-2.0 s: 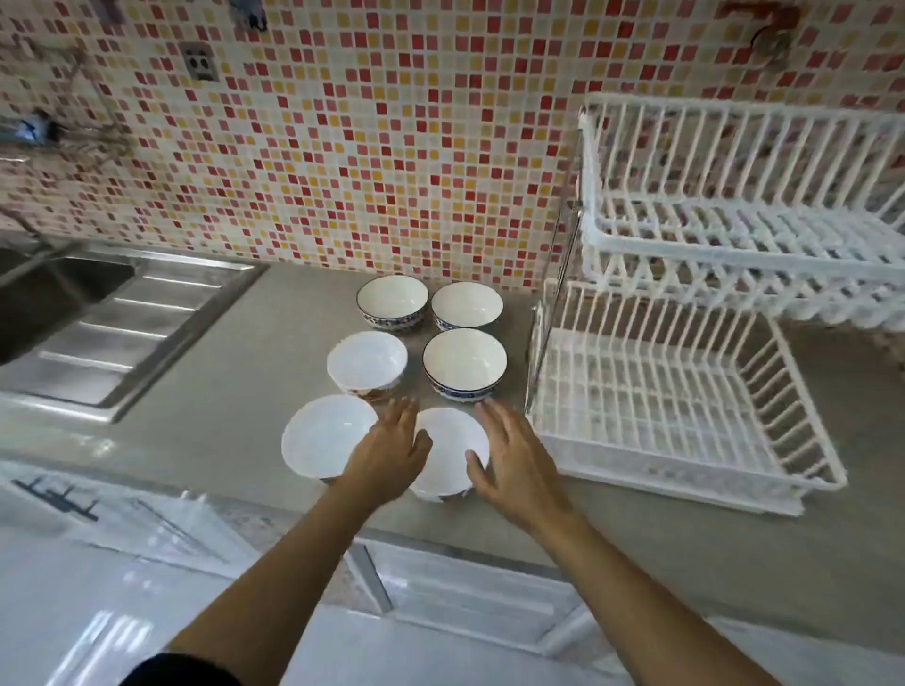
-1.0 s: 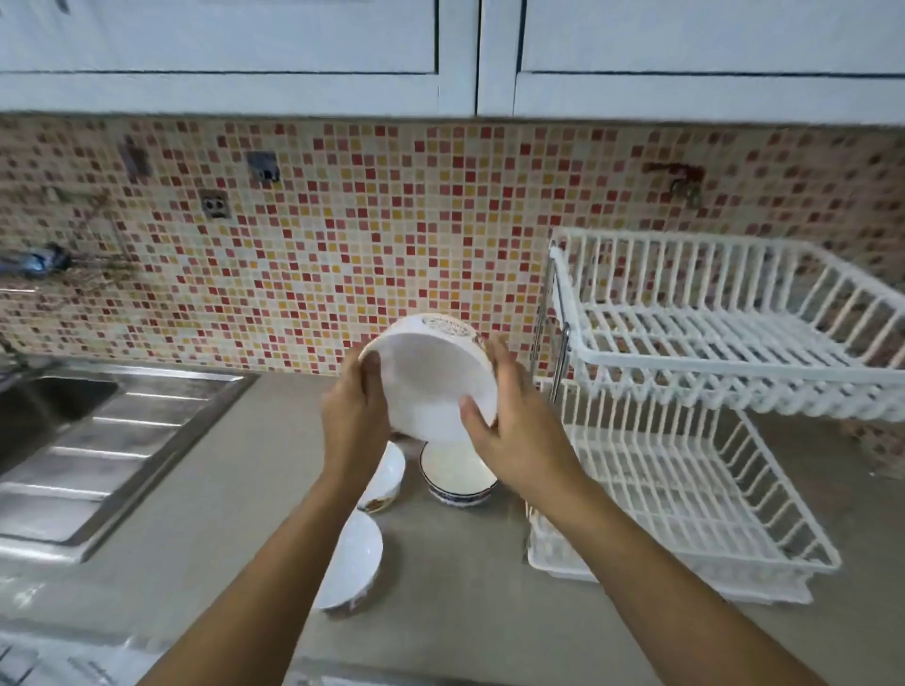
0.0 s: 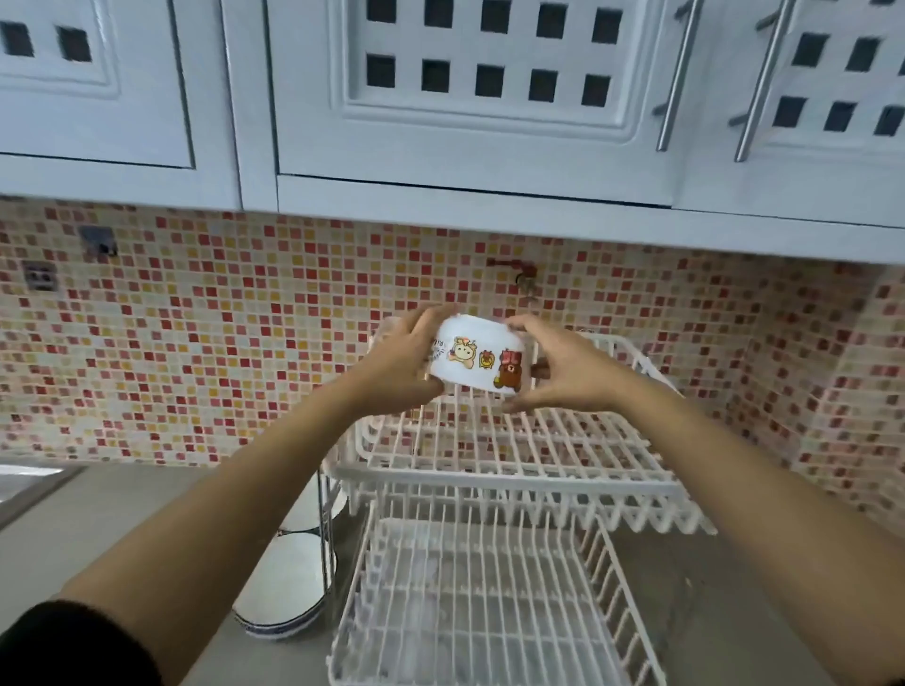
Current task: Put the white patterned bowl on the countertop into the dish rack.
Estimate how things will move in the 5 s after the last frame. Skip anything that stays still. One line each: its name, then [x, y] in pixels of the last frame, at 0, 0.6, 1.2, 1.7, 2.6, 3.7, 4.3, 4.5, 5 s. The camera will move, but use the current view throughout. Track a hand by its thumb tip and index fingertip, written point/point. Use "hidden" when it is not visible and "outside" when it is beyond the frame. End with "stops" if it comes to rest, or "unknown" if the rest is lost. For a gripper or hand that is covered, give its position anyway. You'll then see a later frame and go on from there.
white cartoon-patterned bowl: [478, 354] [465, 403] [452, 413] stops
white cartoon-patterned bowl: outside outside outside outside outside [440, 296] [467, 363] [465, 377] [462, 386]
left hand: [440, 375]/[457, 304] [431, 450]/[446, 377] [378, 358]/[400, 320] [82, 438]/[90, 420] outside [441, 316]/[433, 261] [463, 391]/[451, 335] [458, 407]/[448, 354] [449, 405]/[447, 348]
right hand: [497, 415]/[497, 325] [486, 440]/[477, 377] [462, 366]/[439, 319] [141, 437]/[155, 395] outside/[88, 670] [500, 345]/[485, 258] [479, 387]/[491, 329] [479, 403]/[487, 345] [471, 410]/[486, 343]

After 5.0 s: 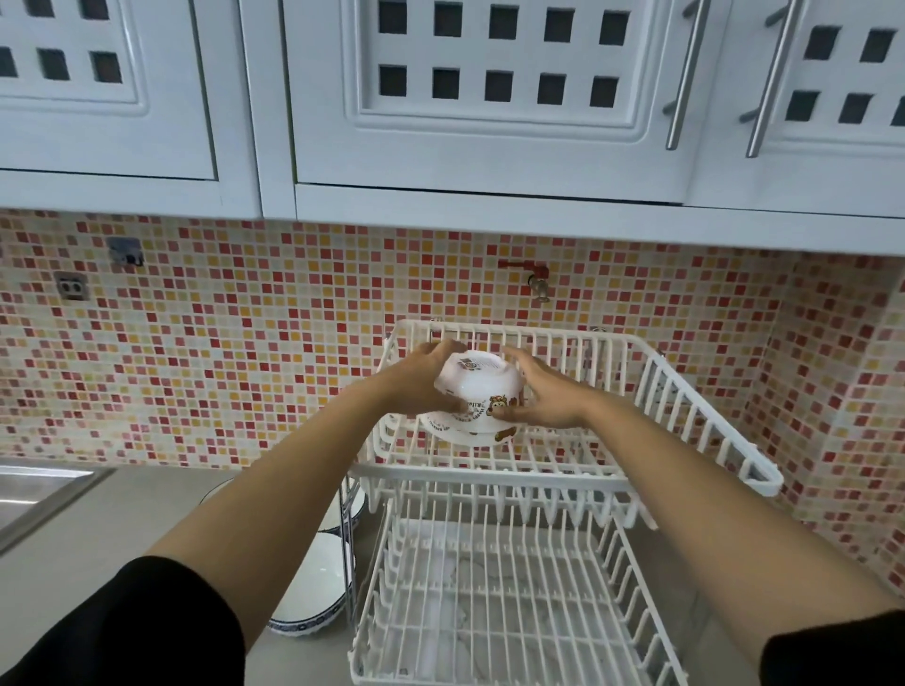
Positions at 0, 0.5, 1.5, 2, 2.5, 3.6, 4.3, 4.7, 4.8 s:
white patterned bowl: [202, 601] [202, 601] [193, 597] [167, 564] [133, 507] [486, 372] [478, 403] stops
left hand: [465, 405]/[463, 349] [239, 341]/[234, 322] [137, 596]/[116, 603] [92, 606]/[99, 589] [72, 510]/[73, 496] [444, 411]/[452, 327] [490, 428]/[443, 349] [487, 407]/[444, 343] [464, 372]/[428, 327]
right hand: [488, 410]/[501, 344] [281, 355]/[294, 320] [222, 567]/[243, 545] [205, 531]/[222, 529] [100, 503]/[157, 475] [481, 411]/[507, 339] [498, 449]/[505, 351] [491, 433]/[507, 348] [483, 408]/[510, 334]

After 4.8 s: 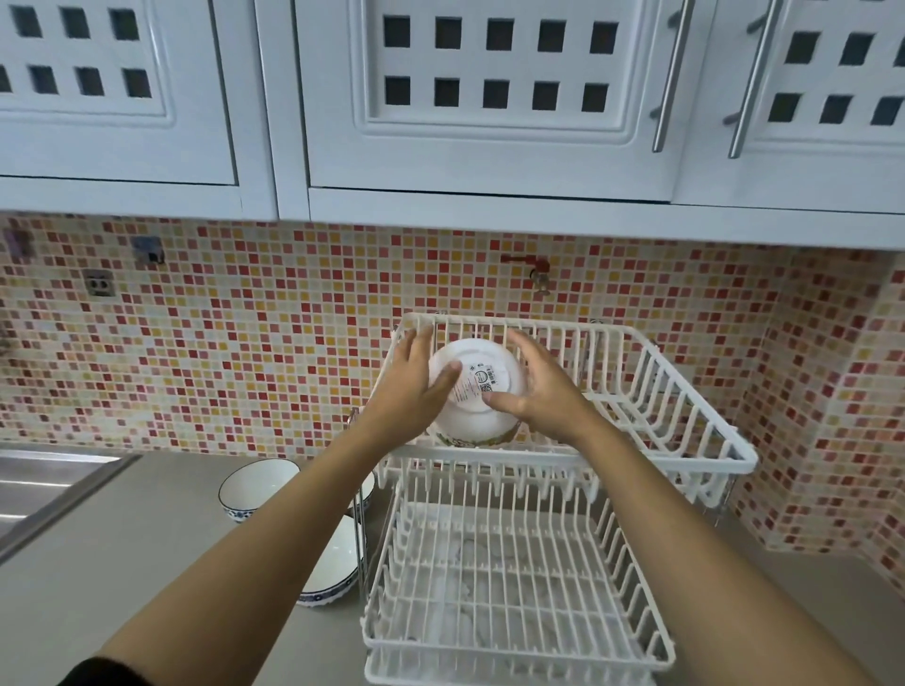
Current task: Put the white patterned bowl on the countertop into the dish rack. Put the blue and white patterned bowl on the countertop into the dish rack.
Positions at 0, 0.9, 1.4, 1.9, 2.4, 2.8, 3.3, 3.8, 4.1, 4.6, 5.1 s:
blue and white geometric-patterned bowl: [332, 563] [332, 563] [327, 558] [293, 567] [168, 450] [226, 318] [567, 269] [629, 355] [617, 380] [596, 401] [596, 399]
left hand: [463, 361]/[430, 320] [207, 468]/[205, 459] [274, 565]/[264, 564] [234, 564]/[233, 528] [78, 415]/[94, 399] [109, 285]/[132, 256] [556, 306]/[549, 213] [635, 397]/[608, 322] [618, 428]/[598, 356] [597, 446]/[585, 381] [569, 378]/[575, 329]
right hand: [481, 394]/[506, 326] [276, 472]/[317, 463] [322, 561]/[355, 578] [319, 582]/[324, 553] [215, 442]/[219, 417] [278, 316]/[268, 276] [635, 302]/[634, 214] [664, 409]/[651, 309] [648, 432]/[628, 354] [632, 446]/[606, 370] [633, 390]/[589, 342]

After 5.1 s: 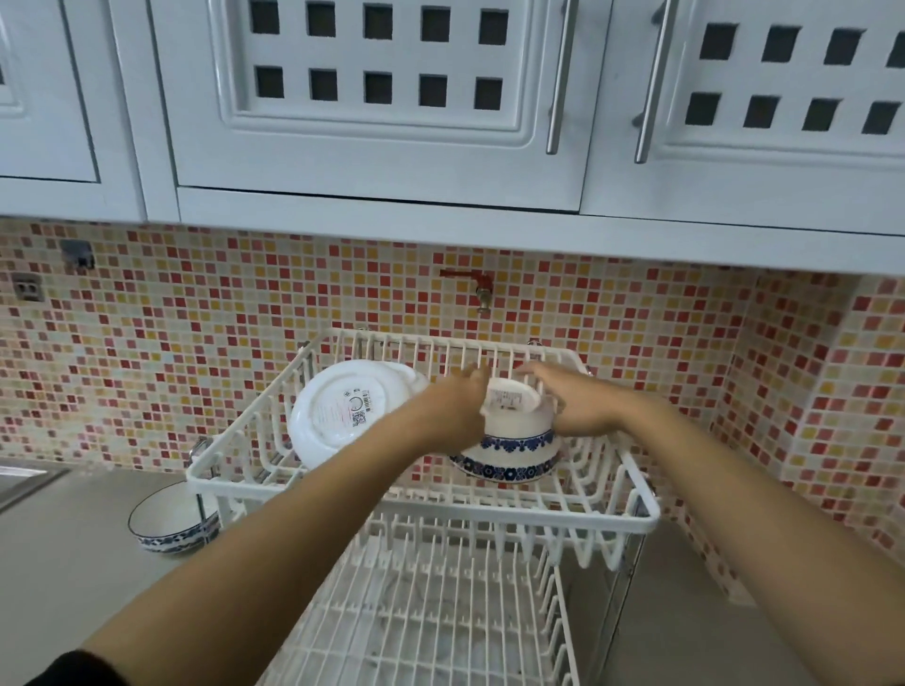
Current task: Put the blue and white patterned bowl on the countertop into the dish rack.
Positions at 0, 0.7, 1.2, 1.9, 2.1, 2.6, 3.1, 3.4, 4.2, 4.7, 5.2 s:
blue and white geometric-patterned bowl: [509, 430] [493, 444] stops
blue and white floral bowl: [245, 516] [245, 516] [245, 516] [255, 509] [263, 513] [245, 511] [77, 470] [6, 373] [397, 266] [531, 339] [523, 389]
left hand: [469, 406]/[485, 350] [86, 333]/[99, 324] [72, 487]/[74, 502] [222, 519]/[223, 532] [231, 522]/[227, 533] [187, 539]/[189, 539] outside/[14, 436] outside [227, 265]/[292, 176] [516, 370]/[501, 299] [517, 420]/[508, 356]
right hand: [548, 421]/[506, 365] [137, 335]/[166, 307] [146, 485]/[191, 470] [276, 523]/[287, 546] [268, 519]/[283, 545] [234, 544]/[262, 531] [88, 482]/[125, 447] [14, 376]/[25, 319] [446, 319]/[399, 194] [551, 394]/[580, 286] [546, 444]/[551, 358]

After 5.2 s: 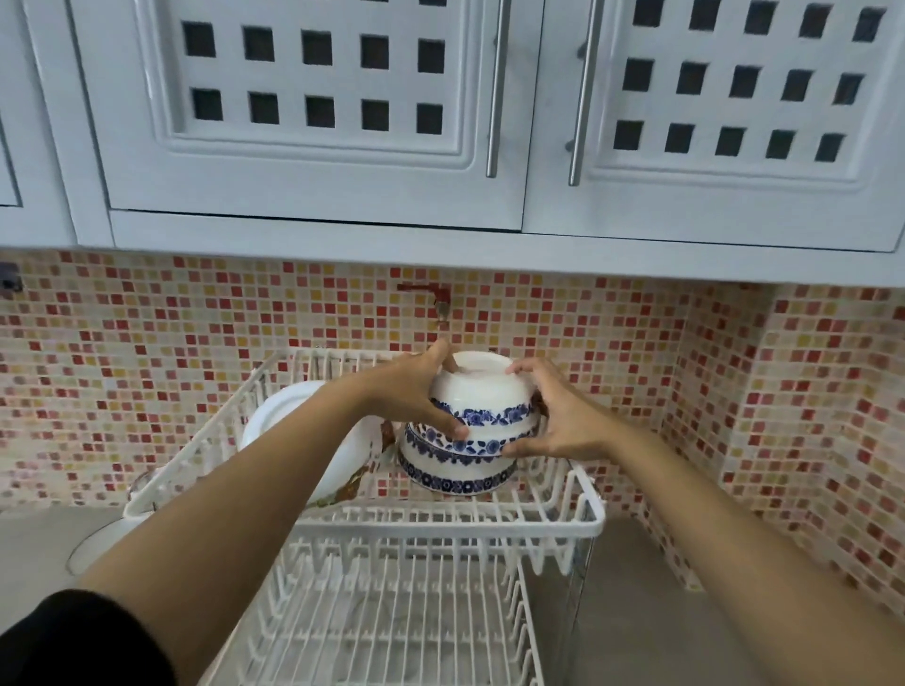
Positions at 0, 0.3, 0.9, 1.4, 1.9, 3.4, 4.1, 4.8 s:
blue and white floral bowl: [479, 400] [473, 411] [464, 421] [450, 423] stops
blue and white floral bowl: [99, 546] [99, 546] [99, 546] [99, 546] [99, 546] [14, 470] outside [355, 351]
left hand: [469, 434]/[460, 371] [459, 451]/[451, 381] [452, 462]/[445, 384] [260, 334]/[257, 333] outside outside outside [293, 410]/[344, 271]
right hand: [498, 455]/[501, 371] [492, 465]/[491, 386] [497, 477]/[480, 393] [309, 352]/[314, 315] [19, 422]/[44, 423] [66, 482]/[83, 446] [43, 334]/outside [443, 348]/[445, 257]

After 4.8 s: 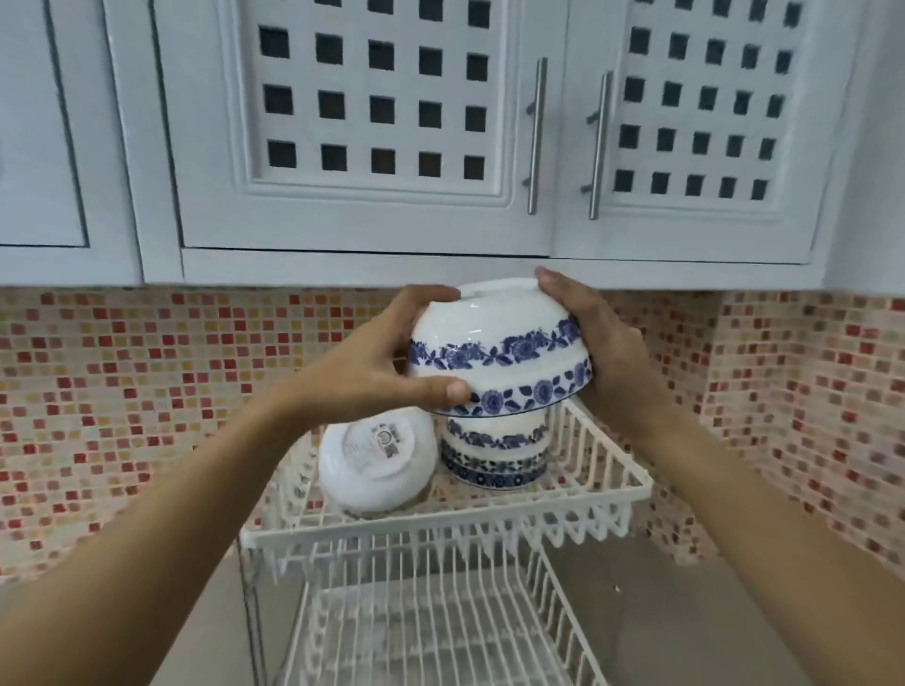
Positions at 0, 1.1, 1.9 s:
blue and white floral bowl: [499, 349] [528, 433] [520, 437]
left hand: [470, 396]/[467, 290] [512, 495]/[503, 410] [400, 465]/[387, 369]
right hand: [538, 348]/[544, 276] [547, 492]/[529, 378] [540, 495]/[528, 378]

